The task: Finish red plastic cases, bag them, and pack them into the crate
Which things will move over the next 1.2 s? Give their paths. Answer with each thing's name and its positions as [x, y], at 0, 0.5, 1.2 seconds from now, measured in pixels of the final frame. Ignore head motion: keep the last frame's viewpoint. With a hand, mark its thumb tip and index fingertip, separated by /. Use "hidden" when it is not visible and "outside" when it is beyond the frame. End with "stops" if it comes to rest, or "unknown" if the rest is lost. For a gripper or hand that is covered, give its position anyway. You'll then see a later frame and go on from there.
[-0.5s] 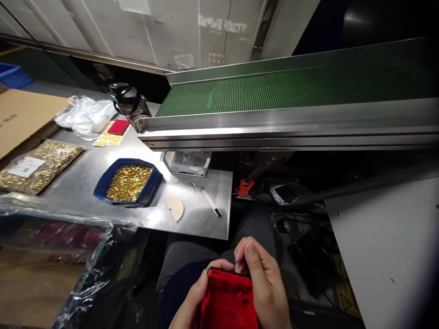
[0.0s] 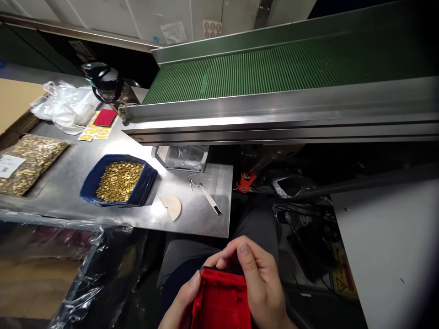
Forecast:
red plastic case with black trim: [222, 300] [221, 290] [215, 288]
right hand: [241, 242]/[226, 263] [247, 236]/[233, 254] [259, 229]/[249, 239]

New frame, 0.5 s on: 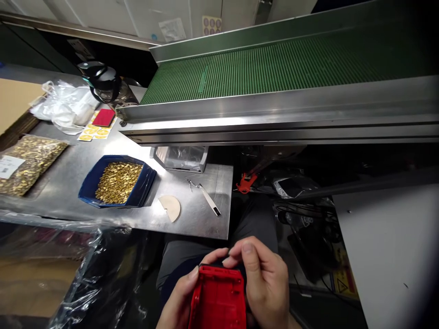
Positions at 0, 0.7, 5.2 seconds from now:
red plastic case with black trim: [218, 298] [213, 294] outside
small metal nail clipper: [193, 185] [193, 185] [226, 228]
right hand: [246, 242]/[232, 260] [258, 233]/[248, 243] [224, 235]/[224, 228]

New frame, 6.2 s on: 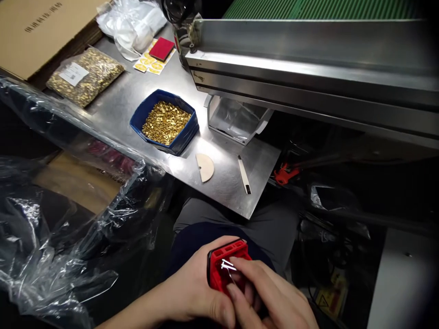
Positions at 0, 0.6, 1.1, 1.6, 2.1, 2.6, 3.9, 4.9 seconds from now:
red plastic case with black trim: [227, 270] [230, 272] [233, 278] [240, 292] [225, 318] [222, 323] [232, 296] [229, 259]
small metal nail clipper: [230, 267] [232, 272] [237, 275] [269, 254] [244, 276] [238, 279] [254, 214] [225, 261]
left hand: outside/[247, 250] outside/[249, 255] outside/[253, 258] [247, 308]/[254, 262] [227, 229]/[258, 284] [230, 232]/[251, 283] [224, 233]/[253, 249] [215, 232]/[237, 226]
right hand: [235, 289]/[230, 266] [239, 291]/[235, 270] [247, 291]/[236, 273] [271, 268]/[268, 249] [262, 291]/[248, 271] [257, 292]/[242, 267] [254, 221]/[258, 216] [224, 271]/[220, 266]

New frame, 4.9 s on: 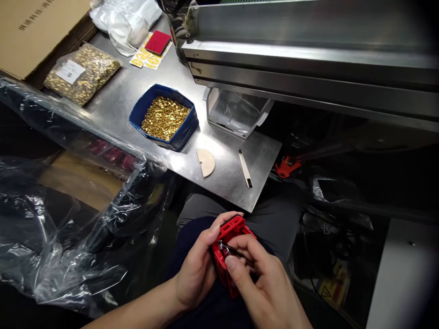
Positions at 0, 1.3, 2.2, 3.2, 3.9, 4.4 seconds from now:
red plastic case with black trim: [232, 249] [221, 263] [204, 239] [219, 215] [206, 248] [195, 258]
small metal nail clipper: [227, 249] [232, 192] [222, 168] stops
beige half-round pad: [206, 162] [206, 162] [206, 162] [206, 162] [206, 162] [196, 156]
left hand: [217, 224]/[239, 217] [212, 268]/[225, 218] [183, 223]/[206, 205] [184, 197]/[212, 193] [199, 228]/[218, 205] [169, 238]/[205, 229]
right hand: [227, 260]/[223, 256] [231, 195]/[233, 192] [228, 179]/[226, 178] [242, 203]/[228, 199] [212, 202]/[218, 219] [199, 159]/[203, 156]

